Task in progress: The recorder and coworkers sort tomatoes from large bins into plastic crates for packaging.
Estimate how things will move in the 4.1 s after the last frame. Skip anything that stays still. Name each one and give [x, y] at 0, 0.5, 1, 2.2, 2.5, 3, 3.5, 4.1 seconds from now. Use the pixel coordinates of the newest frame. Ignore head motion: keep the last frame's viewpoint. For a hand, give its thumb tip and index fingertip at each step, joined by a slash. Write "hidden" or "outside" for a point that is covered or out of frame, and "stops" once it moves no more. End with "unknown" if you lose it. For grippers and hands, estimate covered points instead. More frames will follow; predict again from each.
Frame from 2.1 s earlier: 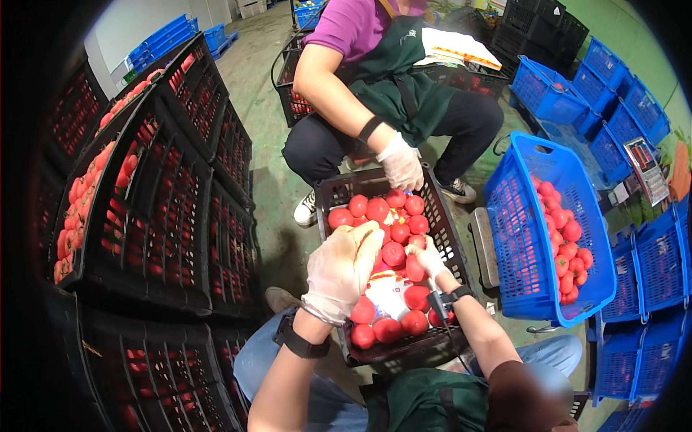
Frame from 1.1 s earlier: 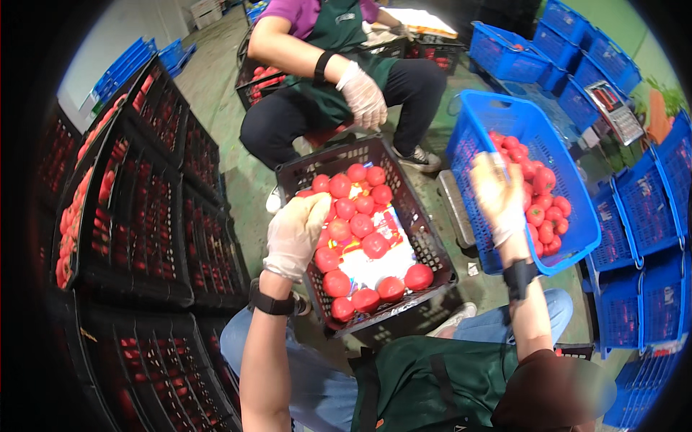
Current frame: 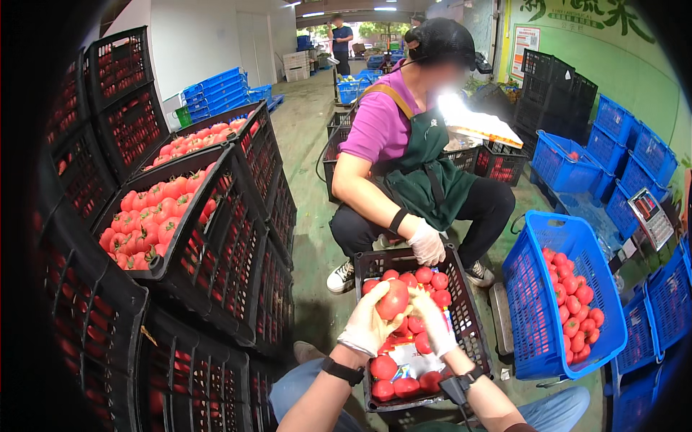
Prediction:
red tomato: [393, 299] [388, 296] [425, 341] [455, 335] [457, 339] [449, 356] [443, 370] hidden
red tomato: hidden hidden [476, 309] [485, 331] [480, 338] [471, 348] [465, 347] [466, 322]
left hand: [383, 283]/[395, 284] [375, 277]/[386, 272] [431, 301]/[442, 305] [455, 321]/[464, 299] [479, 346]/[487, 313] [468, 328]/[478, 327] [461, 325]/[466, 323] [462, 309]/[467, 294]
right hand: [416, 298]/[405, 291] [385, 379]/[396, 358] [504, 296]/[472, 289] [491, 341]/[468, 319] [473, 351]/[463, 333] [461, 359]/[460, 338] [457, 363]/[455, 341] [572, 291]/[558, 280]

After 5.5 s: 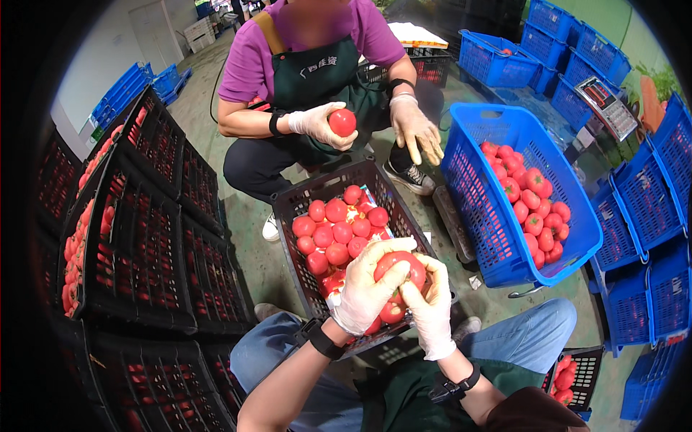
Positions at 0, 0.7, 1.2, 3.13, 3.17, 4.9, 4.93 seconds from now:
left hand: [398, 265]/[406, 246] [405, 273]/[408, 234] [413, 275]/[408, 246] [403, 261]/[412, 244] [398, 257]/[411, 244] [404, 283]/[404, 238] [404, 283]/[405, 237]
right hand: [401, 285]/[418, 255] [400, 300]/[426, 267] [390, 308]/[421, 277] [392, 308]/[421, 268] [390, 310]/[419, 268] [403, 306]/[424, 263] [404, 305]/[425, 262]

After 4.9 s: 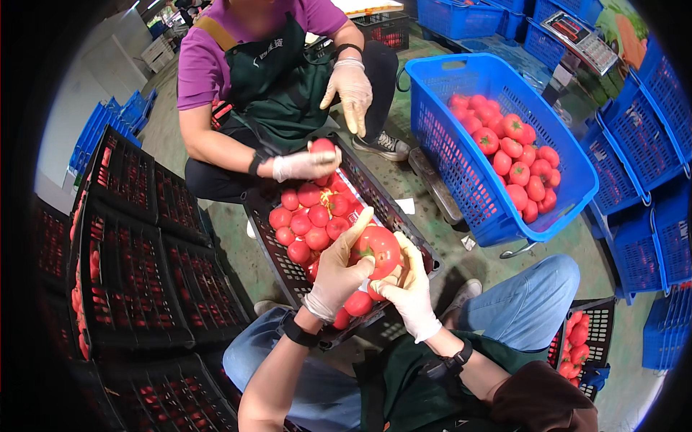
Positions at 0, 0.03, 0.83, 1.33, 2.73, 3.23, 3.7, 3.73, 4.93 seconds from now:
red tomato: [375, 252] [375, 252] [389, 257] [396, 247] hidden hidden hidden hidden hidden
red tomato: hidden hidden hidden hidden hidden [349, 246] [388, 253] [397, 243] hidden
red tomato: hidden hidden hidden hidden hidden [326, 225] [315, 223] [306, 223] [243, 257]
left hand: [373, 263]/[367, 214] [373, 262]/[367, 213] [379, 270]/[383, 226] [374, 241]/[379, 223] [245, 215]/[263, 201] [261, 225]/[273, 207] [299, 219]/[314, 209] [292, 218]/[306, 206] [215, 236]/[230, 225]
right hand: [377, 287]/[395, 236] [377, 286]/[396, 235] [417, 252]/[410, 246] [380, 268]/[412, 223] [344, 249]/[341, 219] [341, 216]/[330, 227] [393, 204]/[354, 223] [411, 197]/[373, 211] [339, 213]/[321, 229]

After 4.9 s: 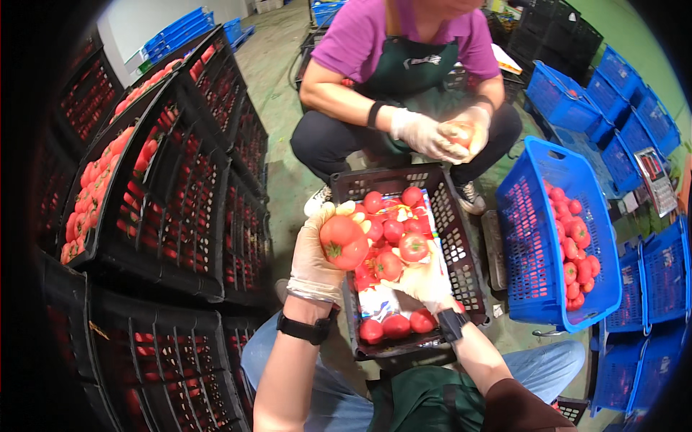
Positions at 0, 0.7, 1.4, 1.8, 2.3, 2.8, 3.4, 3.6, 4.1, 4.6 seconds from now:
red tomato: [343, 242] [429, 317] hidden hidden hidden hidden hidden hidden hidden hidden
red tomato: [413, 247] [504, 280] [469, 281] [562, 268] hidden hidden hidden hidden hidden hidden
red tomato: [388, 266] [465, 296] [440, 300] [539, 259] hidden hidden hidden hidden hidden hidden
red tomato: [423, 321] [423, 321] [423, 321] [423, 321] [441, 311] [435, 265] [404, 233] [403, 232] [402, 255] [423, 295]
red tomato: [397, 326] [397, 326] [397, 326] [397, 326] [397, 326] [397, 326] [418, 303] [426, 294] [449, 266] [502, 271]
red tomato: [371, 330] [371, 330] [371, 330] [371, 330] [371, 330] [371, 330] [393, 323] [391, 324] [424, 293] [474, 265]
left hand: [323, 206]/[341, 203] [456, 293]/[461, 280] [451, 263]/[454, 250] [430, 228]/[433, 214] [411, 214]/[421, 209] [401, 230]/[411, 241] [376, 211]/[388, 213] [375, 209]/[385, 208] [394, 225]/[409, 218] [434, 248]/[459, 259]
right hand: [430, 240]/[400, 244] [529, 279]/[495, 267] [476, 285]/[448, 272] [574, 277]/[555, 253] [440, 324]/[441, 300] [438, 265]/[438, 256] [390, 338]/[404, 313] [390, 339]/[410, 312] [463, 255]/[431, 259] [504, 295]/[485, 239]

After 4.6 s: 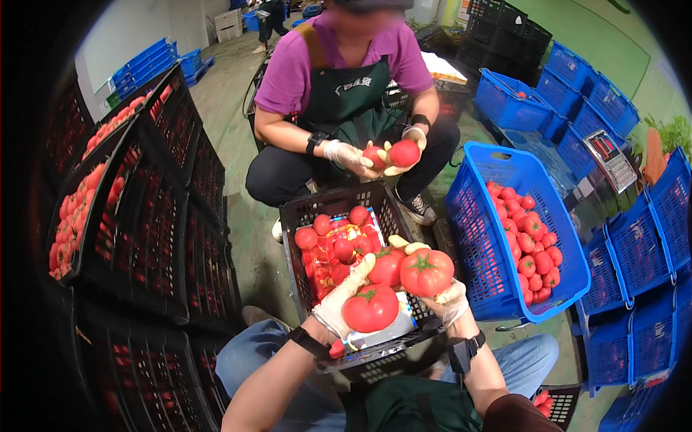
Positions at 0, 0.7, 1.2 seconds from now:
red tomato: [387, 268] [395, 263] [427, 275]
left hand: [362, 260]/[391, 268] [380, 265]/[386, 251] [376, 261]/[381, 249]
right hand: [439, 295]/[414, 246] [516, 236]/[486, 226] [442, 268]/[408, 266]

